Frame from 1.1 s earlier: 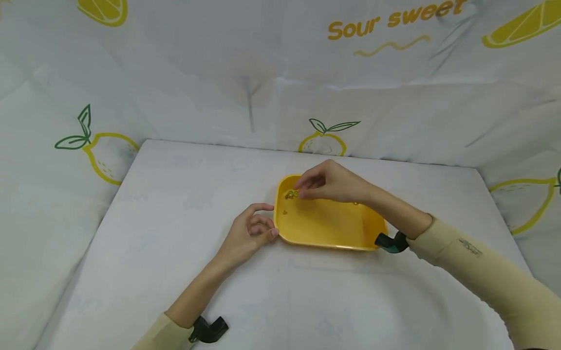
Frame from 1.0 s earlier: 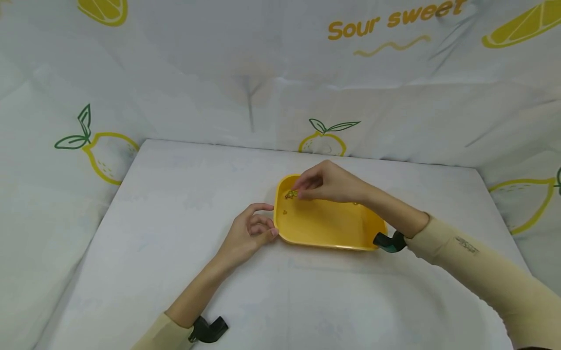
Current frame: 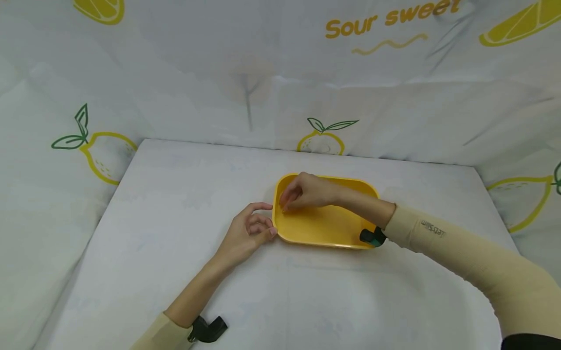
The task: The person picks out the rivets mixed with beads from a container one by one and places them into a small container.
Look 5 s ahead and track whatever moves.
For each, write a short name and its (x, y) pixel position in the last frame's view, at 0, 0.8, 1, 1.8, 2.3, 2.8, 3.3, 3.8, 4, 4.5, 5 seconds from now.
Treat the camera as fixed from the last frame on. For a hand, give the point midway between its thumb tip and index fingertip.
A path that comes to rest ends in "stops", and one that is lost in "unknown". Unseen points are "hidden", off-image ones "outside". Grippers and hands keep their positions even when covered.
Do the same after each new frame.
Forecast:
small metal rivet: hidden hidden hidden hidden hidden hidden hidden hidden hidden (303, 194) (324, 184)
right hand: (290, 208) (289, 215) (289, 215) (290, 214) (290, 215) (290, 214) (294, 208) (301, 197) (305, 194) (314, 193) (335, 187)

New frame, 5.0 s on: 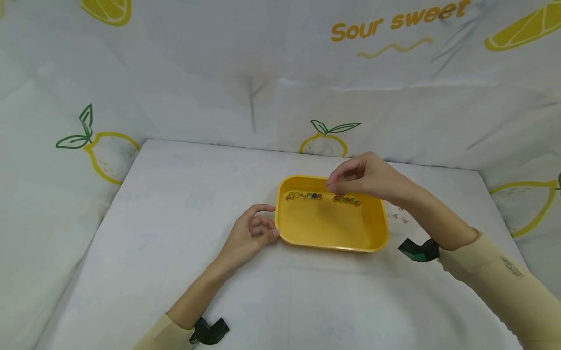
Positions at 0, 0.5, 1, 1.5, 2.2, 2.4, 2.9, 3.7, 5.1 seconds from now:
small metal rivet: (327, 186) (359, 179) (385, 182) (406, 187) (415, 194) (415, 195) (416, 196) (409, 201) hidden
right hand: (338, 190) (369, 184) (397, 187) (418, 195) (427, 201) (427, 202) (428, 203) (422, 205) (421, 202)

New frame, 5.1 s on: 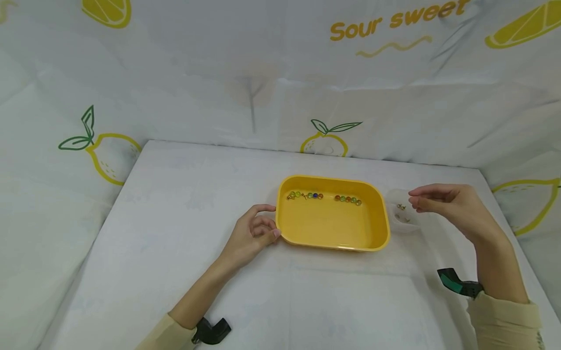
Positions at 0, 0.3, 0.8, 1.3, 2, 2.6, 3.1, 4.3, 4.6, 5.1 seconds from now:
right hand: (422, 201) (418, 197) (410, 191) (393, 185) (357, 183) (340, 184) (334, 186) (315, 194) (314, 195) (310, 199)

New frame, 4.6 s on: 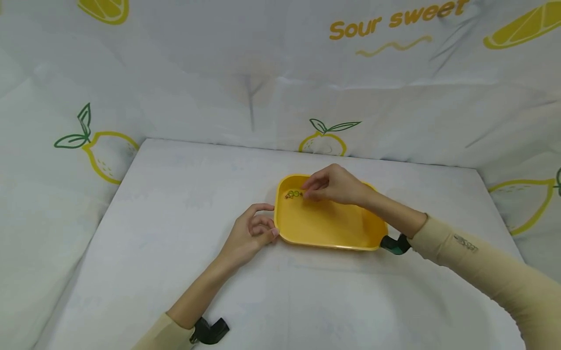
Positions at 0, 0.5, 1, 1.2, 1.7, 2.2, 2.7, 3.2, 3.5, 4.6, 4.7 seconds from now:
small metal rivet: (302, 194) hidden hidden hidden hidden hidden hidden hidden hidden (303, 176) (304, 175)
right hand: (312, 195) (309, 198) (308, 195) (308, 196) (307, 196) (305, 196) (303, 198) (303, 196) (303, 195) (312, 181) (312, 180)

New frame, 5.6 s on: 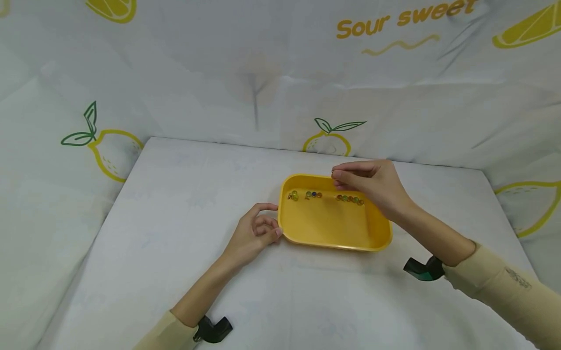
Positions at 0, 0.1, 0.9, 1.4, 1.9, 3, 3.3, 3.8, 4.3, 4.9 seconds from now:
small metal rivet: (333, 169) (338, 169) (367, 168) (385, 169) (405, 174) (417, 190) (416, 195) (392, 213) stops
right hand: (342, 174) (346, 175) (378, 173) (397, 174) (417, 180) (429, 196) (428, 201) stops

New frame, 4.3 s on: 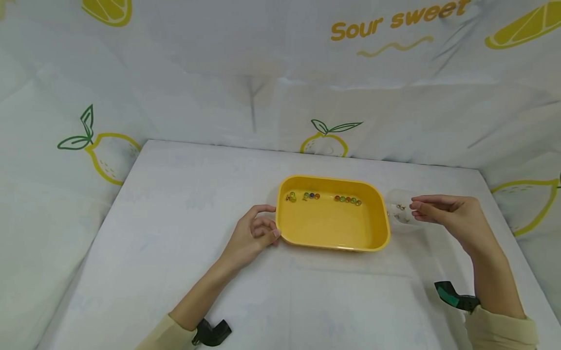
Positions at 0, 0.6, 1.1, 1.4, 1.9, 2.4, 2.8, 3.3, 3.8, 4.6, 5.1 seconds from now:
right hand: (424, 204) (422, 203) (417, 200) (410, 198) (392, 194) (368, 190) (358, 187) (342, 192) (330, 192) (317, 194) (314, 197)

